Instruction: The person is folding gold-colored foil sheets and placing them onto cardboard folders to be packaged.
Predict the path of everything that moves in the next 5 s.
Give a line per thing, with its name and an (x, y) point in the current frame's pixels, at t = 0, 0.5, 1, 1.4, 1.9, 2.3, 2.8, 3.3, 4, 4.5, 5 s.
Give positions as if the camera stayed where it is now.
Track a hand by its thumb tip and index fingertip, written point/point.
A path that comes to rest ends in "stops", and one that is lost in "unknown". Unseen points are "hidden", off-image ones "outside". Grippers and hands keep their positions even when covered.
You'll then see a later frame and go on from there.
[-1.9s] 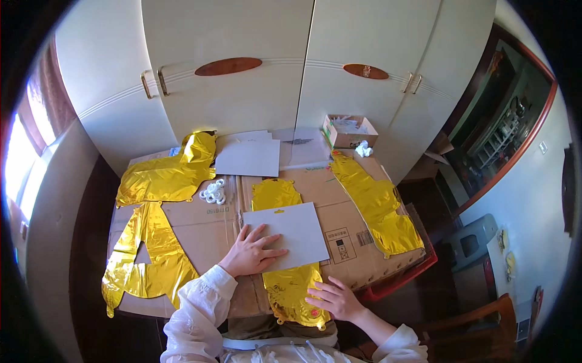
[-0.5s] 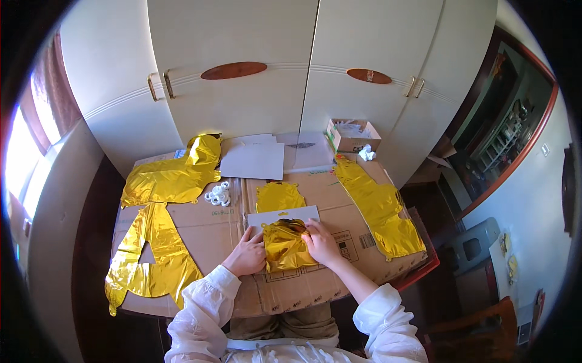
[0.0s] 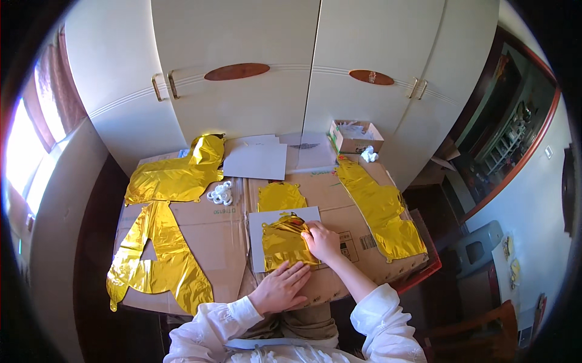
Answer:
long gold foil balloon: (286, 242) (287, 237) (288, 234) (288, 233) (286, 232) (286, 233) (290, 246) (290, 238) (286, 236) (281, 227) (287, 252)
grey cardboard card with hang slot: (257, 239) (257, 239) (257, 239) (257, 239) (257, 239) (257, 239) (260, 249) (355, 222) (355, 228) stops
left hand: (306, 300)/(309, 271) (307, 294)/(308, 262) (307, 295)/(310, 262) (307, 295)/(304, 259) (316, 294)/(311, 257) (315, 293)/(311, 258) (318, 312)/(314, 276) (318, 312)/(315, 276) (318, 311)/(313, 275) (316, 294)/(309, 257) (262, 269)/(269, 253)
right hand: (303, 232)/(307, 229) (303, 233)/(308, 228) (308, 239)/(314, 221) (310, 254)/(316, 229) (307, 251)/(306, 232) (304, 229)/(301, 210) (307, 225)/(306, 216) (386, 208)/(386, 202) (306, 254)/(315, 233) (303, 239)/(305, 235) (324, 289)/(323, 283)

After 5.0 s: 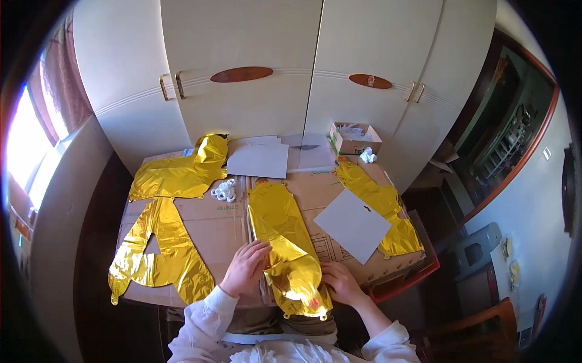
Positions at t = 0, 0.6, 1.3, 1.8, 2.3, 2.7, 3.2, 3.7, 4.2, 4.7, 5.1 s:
long gold foil balloon: (286, 247) (288, 249) (288, 251) (288, 252) (291, 252) (295, 281) stops
grey cardboard card with hang slot: (353, 224) (353, 224) (353, 224) (353, 224) (354, 226) (360, 253) (344, 241) (283, 233) stops
left hand: (262, 263)/(269, 247) (286, 277)/(293, 255) (288, 279)/(295, 254) unknown
right hand: (322, 284)/(321, 279) (325, 306)/(319, 302) (326, 316)/(323, 312) (329, 311)/(324, 306) (343, 287)/(355, 253) (371, 284)/(367, 279) (365, 267)/(363, 263) (314, 256)/(303, 253) (315, 257)/(305, 252) (315, 257)/(304, 251) (334, 288)/(317, 272)

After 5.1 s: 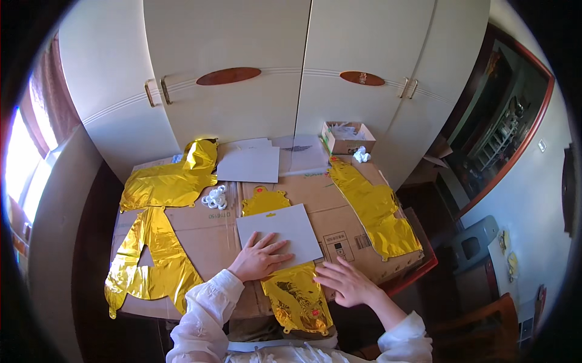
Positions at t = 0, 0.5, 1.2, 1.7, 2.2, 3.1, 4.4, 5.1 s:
long gold foil balloon: (294, 287) (287, 271) (279, 244) (274, 240) (273, 233) (274, 231) (281, 232) (283, 241)
grey cardboard card with hang slot: (280, 238) (280, 234) (263, 220) (247, 242) (247, 242) (247, 242) (308, 231) (347, 210)
left hand: (279, 265)/(291, 256) (276, 262)/(290, 253) (255, 255)/(258, 250) (304, 291)/(299, 262) (304, 294)/(301, 261) (307, 297)/(303, 261) (308, 298)/(305, 262) (307, 316)/(308, 280)
right hand: (333, 293)/(315, 278) (314, 263)/(313, 260) (290, 228)/(291, 221) (285, 224)/(289, 220) (293, 251)/(287, 227) (277, 215)/(273, 200) (309, 232)/(316, 221) (370, 222)/(377, 208)

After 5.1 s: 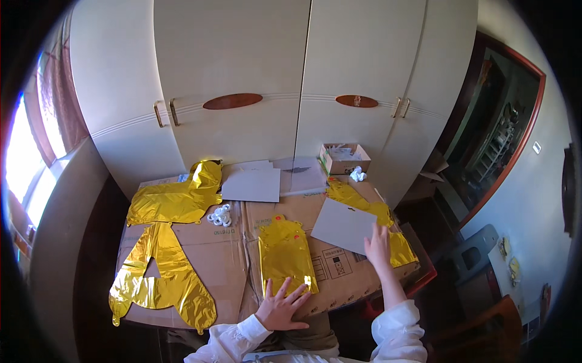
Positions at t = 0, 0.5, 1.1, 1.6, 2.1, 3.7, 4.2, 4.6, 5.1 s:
long gold foil balloon: (285, 256) (289, 265) (290, 264) (289, 265) (290, 265) (288, 245) (287, 244) (286, 245) (279, 256)
grey cardboard card with hang slot: (345, 226) (346, 226) (346, 226) (346, 226) (345, 226) (287, 289) stops
left hand: (308, 326)/(309, 292) (304, 335)/(309, 303) (308, 337)/(311, 304) unknown
right hand: (367, 237)/(374, 223) (326, 284)/(319, 277) (324, 284)/(314, 277) (316, 265)/(310, 252) (343, 242)/(344, 228) (304, 292)/(309, 273) (303, 256)/(307, 243) (292, 239)/(298, 223) (299, 259)/(299, 255)

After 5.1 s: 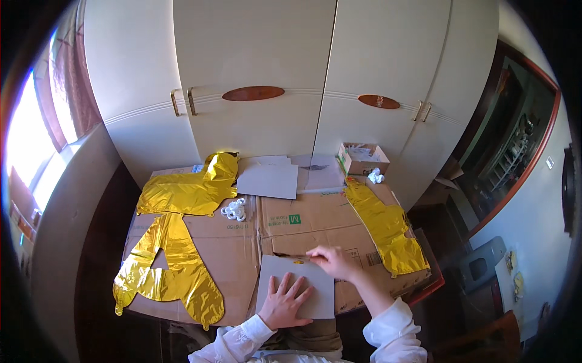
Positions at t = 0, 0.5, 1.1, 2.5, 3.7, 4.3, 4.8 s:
long gold foil balloon: (291, 256) (296, 245) (292, 270) (297, 257) (304, 285) (300, 278) (305, 289)
grey cardboard card with hang slot: (296, 287) (297, 288) (299, 295) (297, 286) (303, 311) stops
left hand: (310, 320)/(312, 288) (310, 320)/(312, 290) (310, 321)/(308, 293) (304, 314)/(309, 302) (307, 282)/(302, 256) (296, 283)/(287, 254) (306, 281)/(319, 264)
right hand: (312, 260)/(311, 255) (314, 244)/(316, 243) (311, 282)/(306, 277) (316, 265)/(310, 257) (310, 291)/(306, 270) (311, 282)/(318, 261) (311, 289)/(320, 267)

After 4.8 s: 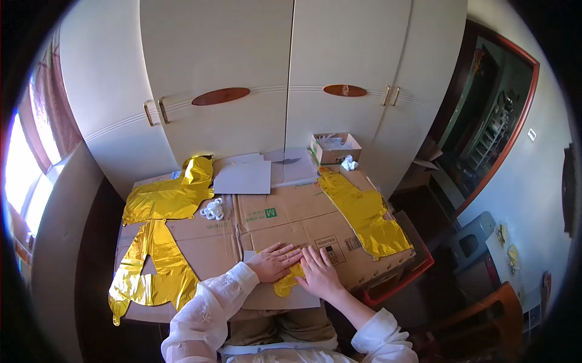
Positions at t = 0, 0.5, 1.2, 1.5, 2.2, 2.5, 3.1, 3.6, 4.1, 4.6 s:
long gold foil balloon: (288, 280) (293, 278) (285, 282) (286, 282) (284, 283) (283, 283) (277, 288) (276, 284) (274, 285) (278, 287)
grey cardboard card with hang slot: (284, 299) (295, 296) (343, 243) stops
left hand: (289, 271)/(300, 254) (290, 280)/(300, 260) (291, 291)/(300, 266) (292, 292)/(300, 266) (281, 289)/(292, 269) (278, 299)/(292, 269) (275, 279)/(288, 265) (273, 267)/(283, 259) (272, 262)/(287, 261) (275, 282)/(289, 278)
right hand: (295, 279)/(301, 257) (328, 305)/(321, 299) (372, 267)/(365, 260) (301, 266)/(299, 258) (294, 283)/(294, 275) (293, 301)/(292, 295) (283, 292)/(288, 282) (283, 270)/(287, 270) (283, 280)/(288, 281) (286, 297)/(289, 269)

